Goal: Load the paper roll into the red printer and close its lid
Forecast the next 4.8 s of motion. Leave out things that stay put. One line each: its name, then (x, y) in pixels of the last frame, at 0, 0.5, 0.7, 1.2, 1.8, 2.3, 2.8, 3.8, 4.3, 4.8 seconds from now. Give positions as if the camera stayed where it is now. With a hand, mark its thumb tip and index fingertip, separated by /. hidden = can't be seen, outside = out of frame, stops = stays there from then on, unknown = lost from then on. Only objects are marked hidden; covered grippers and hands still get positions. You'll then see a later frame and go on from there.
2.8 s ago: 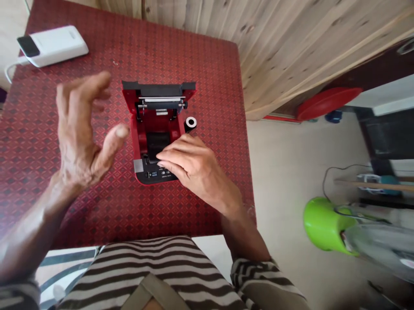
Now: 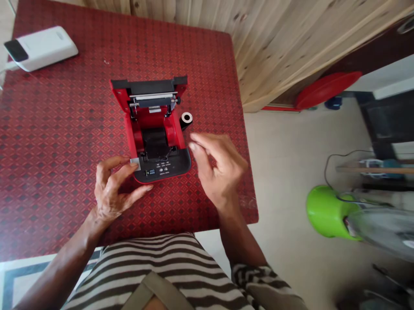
black paper roll with white ends: (155, 141) (149, 139) (156, 139) (197, 150) (194, 151) stops
black paper roll with white ends: (186, 121) (186, 121) (186, 121) (186, 121) (186, 121) (213, 120) (150, 137) (152, 139) hidden hidden
left hand: (149, 183)/(136, 166) (149, 182)/(138, 163) (147, 181)/(138, 163) (149, 181)/(136, 160) (150, 181)/(136, 160) (147, 182)/(137, 160) (148, 185)/(138, 160) (131, 122)/(115, 56) (157, 186)/(152, 149) (159, 181)/(152, 147)
right hand: (191, 145)/(180, 139) (152, 135)/(144, 139) (153, 140)/(145, 137) (187, 155)/(191, 146) (185, 132)/(186, 114) (201, 137)/(192, 108) (149, 133)/(142, 140) (161, 154)/(157, 162) (174, 156)/(164, 164) (172, 160)/(159, 163)

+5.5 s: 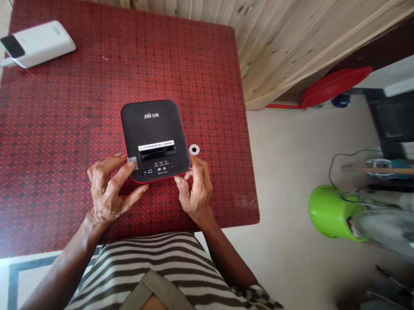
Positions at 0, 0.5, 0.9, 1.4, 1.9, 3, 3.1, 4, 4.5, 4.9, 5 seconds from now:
black paper roll with white ends: (194, 151) (194, 151) (194, 151) (194, 151) (194, 151) (194, 151) (194, 151) (196, 141) (147, 137) stops
black paper roll with white ends: hidden hidden hidden (151, 138) hidden (187, 121) stops
right hand: (178, 176)/(182, 153) (175, 176)/(181, 153) (176, 176)/(181, 153) (162, 135)/(151, 134) unknown

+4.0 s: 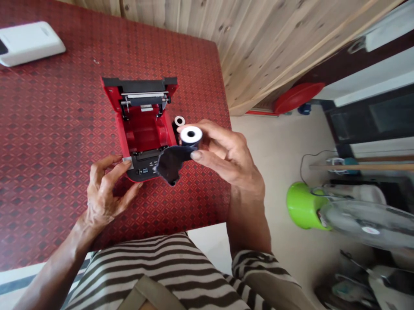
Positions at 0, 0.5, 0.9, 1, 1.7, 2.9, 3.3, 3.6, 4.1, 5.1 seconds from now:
black paper roll with white ends: (190, 140) (143, 138) (143, 138) (144, 139) (146, 141) (147, 141) hidden hidden hidden (148, 135)
left hand: (138, 180)/(129, 161) (138, 181)/(130, 161) (137, 180)/(129, 161) (138, 181)/(130, 161) (133, 176)/(112, 135) (130, 144)/(125, 97) (147, 183)/(144, 149) (148, 180)/(144, 148) (139, 182)/(129, 162) (141, 178)/(129, 162)
right hand: (185, 151)/(175, 134) (149, 133)/(138, 140) (149, 134)/(141, 142) (148, 134)/(140, 141) (152, 152)/(143, 160) (160, 153)/(149, 160) (163, 165)/(149, 167) (159, 173)/(152, 175) (190, 171)/(184, 174) (189, 165)/(172, 155)

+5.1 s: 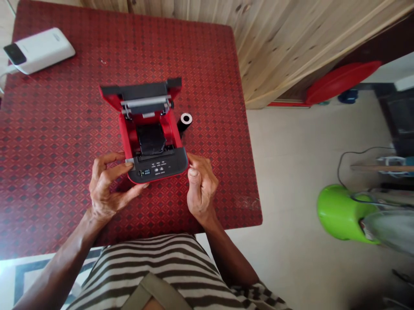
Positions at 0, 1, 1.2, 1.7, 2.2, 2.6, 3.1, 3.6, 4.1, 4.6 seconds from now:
black paper roll with white ends: (151, 136) (147, 137) (198, 126) (190, 152) stops
black paper roll with white ends: (184, 122) (184, 122) (184, 122) (184, 122) (184, 122) (189, 119) (152, 142) (136, 138) (140, 139) (141, 142)
left hand: (144, 179)/(131, 163) (153, 180)/(131, 155) (155, 180)/(130, 151) (152, 177)/(129, 153) (151, 177)/(129, 152) (151, 178)/(130, 153) (150, 180)/(132, 153) (150, 179)/(132, 152) (150, 179)/(131, 152) (125, 181)/(94, 113)
right hand: (193, 168)/(175, 156) (154, 135)/(144, 135) (188, 139)/(192, 126) (183, 159)/(183, 151) (197, 140)/(194, 130) (181, 127)/(185, 118) (168, 148)/(161, 137) (153, 132)/(142, 138) (152, 131)/(143, 136) (158, 154)/(147, 158)

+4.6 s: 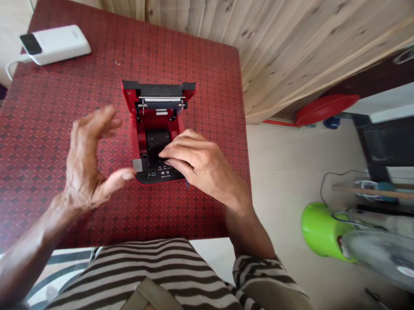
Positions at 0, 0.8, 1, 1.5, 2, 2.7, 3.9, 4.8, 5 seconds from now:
black paper roll with white ends: (157, 143) hidden hidden hidden hidden hidden (151, 141) (209, 109) (193, 121)
left hand: (135, 180)/(110, 110) (160, 189)/(161, 147) (159, 182)/(160, 148) (152, 184)/(135, 152) (139, 181)/(134, 166) (140, 178)/(139, 163) (147, 181)/(139, 159) stops
right hand: (165, 157)/(154, 160) (169, 162)/(165, 166) (170, 163)/(164, 166) (190, 168)/(192, 150) (185, 173)/(185, 156) (192, 169)/(190, 155) (158, 129)/(143, 126) (192, 117)/(202, 107) (180, 123)/(189, 120)

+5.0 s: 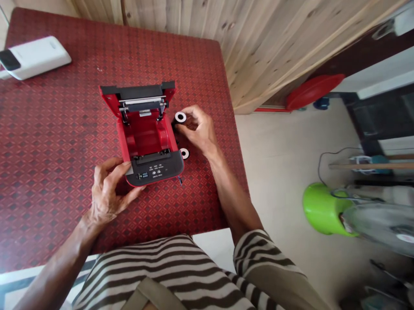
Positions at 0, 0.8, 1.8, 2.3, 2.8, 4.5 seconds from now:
black paper roll with white ends: (184, 154) (185, 152) (139, 143) (139, 143) (143, 141) hidden
left hand: (141, 182)/(128, 162) (140, 181)/(128, 163) (141, 184)/(132, 164) (139, 187)/(122, 159) (122, 127)/(105, 80) (139, 190)/(128, 169)
right hand: (167, 123)/(177, 118) (180, 157)/(180, 149) (148, 135)/(141, 143) (148, 147)/(138, 150) (146, 148)/(146, 159) unknown

